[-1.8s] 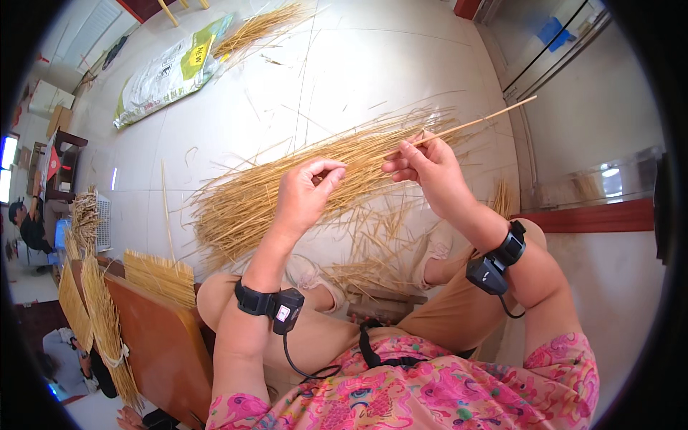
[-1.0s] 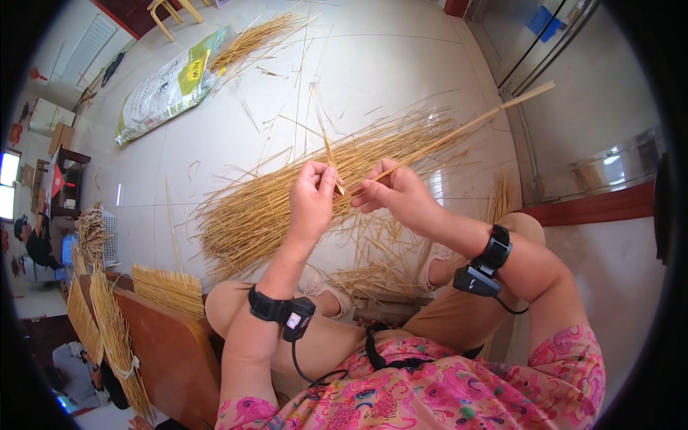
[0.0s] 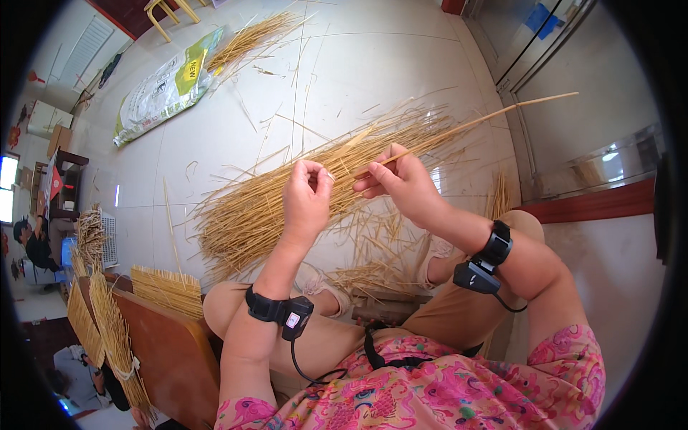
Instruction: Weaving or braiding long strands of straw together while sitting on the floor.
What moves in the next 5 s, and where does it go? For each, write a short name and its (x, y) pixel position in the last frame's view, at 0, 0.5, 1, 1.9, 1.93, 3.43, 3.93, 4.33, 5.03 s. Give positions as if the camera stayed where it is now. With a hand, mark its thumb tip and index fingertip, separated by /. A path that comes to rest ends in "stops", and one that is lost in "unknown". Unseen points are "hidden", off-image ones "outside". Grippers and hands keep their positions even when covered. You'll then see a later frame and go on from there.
long straw stalk: (449, 132) (453, 129) (428, 137) (437, 129) (437, 128) (445, 122) (438, 85) (432, 72) (652, 239)
left hand: (326, 171)/(324, 171) (272, 168)/(271, 170) (361, 192)/(363, 190) (301, 165)/(307, 165) (296, 165)/(301, 164) (291, 160)/(286, 156) (296, 166)/(293, 164) (334, 167)/(332, 168) (329, 202)/(328, 184)
right hand: (371, 163)/(374, 166) (397, 144)/(399, 147) (386, 162)/(387, 162) (388, 152)/(389, 153) (391, 150)/(391, 151) (414, 126)/(416, 132) (479, 74)/(471, 75) (400, 100)/(391, 105) (655, 234)/(647, 226)

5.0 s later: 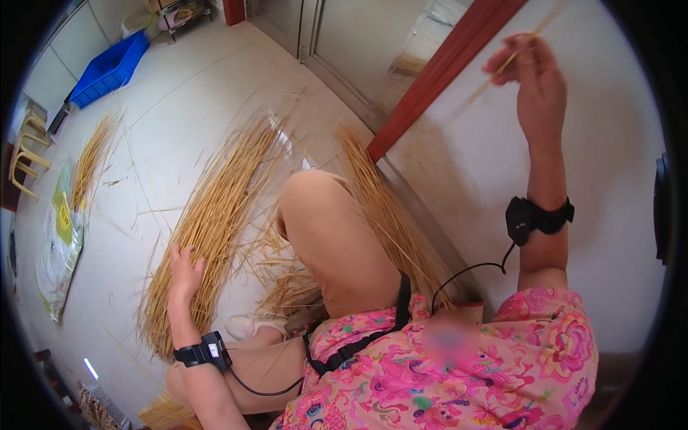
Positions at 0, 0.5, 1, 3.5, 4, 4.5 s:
left hand: (199, 261)/(191, 248) (200, 280)/(193, 267) (196, 291)/(190, 280) unknown
right hand: (514, 46)/(498, 48) (426, 240)/(427, 238) (359, 241)/(355, 248) (443, 314)/(441, 312) (454, 283)/(447, 282) (490, 252)/(467, 252)

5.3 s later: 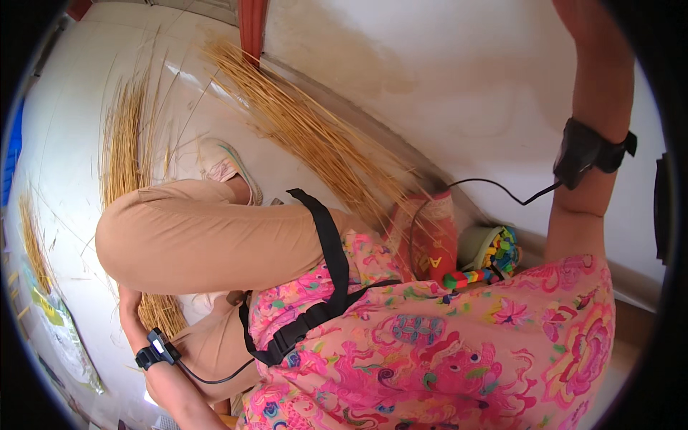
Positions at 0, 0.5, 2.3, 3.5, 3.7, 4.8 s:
long straw stalk: hidden hidden hidden hidden (121, 305) (19, 187)
left hand: (141, 268)/(135, 257) (71, 199)/(62, 175) (139, 270)/(132, 261) (152, 289)/(152, 290) (127, 312)/(126, 311) (79, 297)/(74, 277)

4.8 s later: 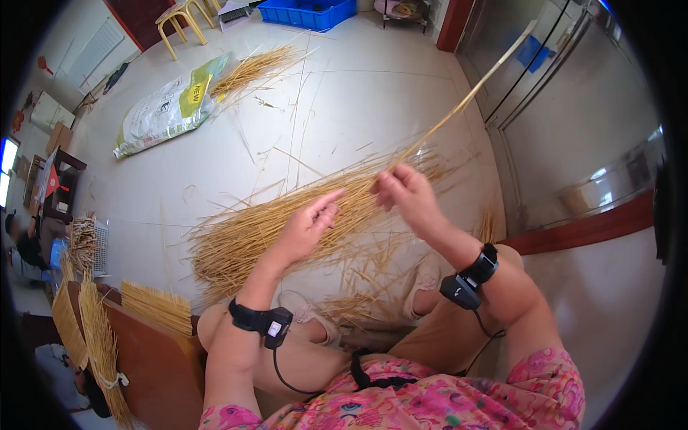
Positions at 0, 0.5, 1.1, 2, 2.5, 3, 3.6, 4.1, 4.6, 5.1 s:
long straw stalk: (430, 133) (437, 126) (441, 132) (330, 166) (331, 163) (300, 162) (214, 156) (381, 112) (452, 113) (396, 109)
left hand: (333, 207)/(340, 193) (345, 230)/(346, 229) (312, 200)/(314, 206) (343, 184)/(345, 177) (335, 181)/(340, 181) (308, 169)/(317, 169) (219, 159)/(227, 153) (342, 184)/(350, 185) (334, 200)/(336, 199) (329, 189)/(332, 194)
right hand: (384, 174)/(380, 182) (427, 136)/(421, 144) (438, 133)/(432, 141) (351, 226)/(354, 227) (346, 212)/(348, 219) (347, 213)/(349, 219) (370, 260)/(373, 257) (390, 142)/(389, 118) (461, 108)/(455, 109) (377, 208)/(379, 205)

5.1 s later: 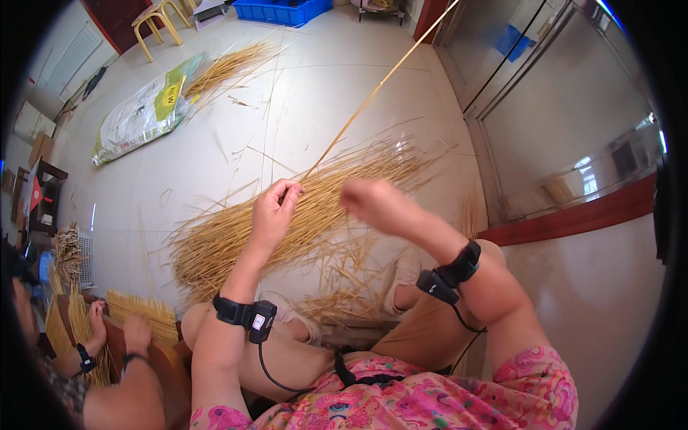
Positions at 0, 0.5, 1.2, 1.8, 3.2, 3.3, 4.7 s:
long straw stalk: (365, 102) (394, 108) (403, 133) (409, 140) (393, 146) (394, 146) (411, 136)
left hand: (298, 188)/(302, 194) (320, 187)/(327, 183) (361, 171)/(362, 166) (382, 164)/(382, 160) (379, 158)/(379, 157) (378, 158)/(378, 157) (356, 182)/(360, 180)
right hand: (347, 206)/(350, 203) (366, 142)/(358, 148) (390, 139)/(382, 142) (421, 132)/(400, 131) (395, 148)/(379, 141) (395, 149)/(379, 142) (415, 134)/(401, 133)

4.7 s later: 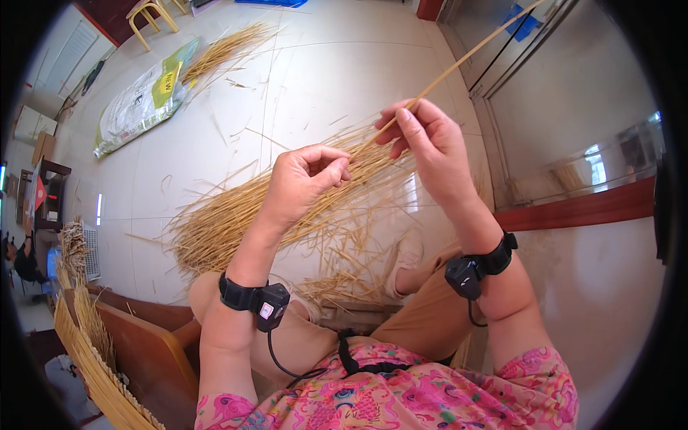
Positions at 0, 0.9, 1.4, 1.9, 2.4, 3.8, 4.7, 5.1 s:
long straw stalk: (403, 111) (378, 128) (399, 109) (364, 125) (391, 112) (414, 91) (404, 88) (552, 88)
short straw husk piece: hidden hidden hidden (344, 129) (289, 146) (275, 125) hidden hidden
left hand: (344, 162)/(350, 159) (338, 169)/(341, 168) (327, 156)/(330, 156) (335, 160)/(337, 157) (294, 147)/(300, 149) (301, 142)/(302, 148) (317, 170)/(314, 171) (309, 176)/(304, 153)

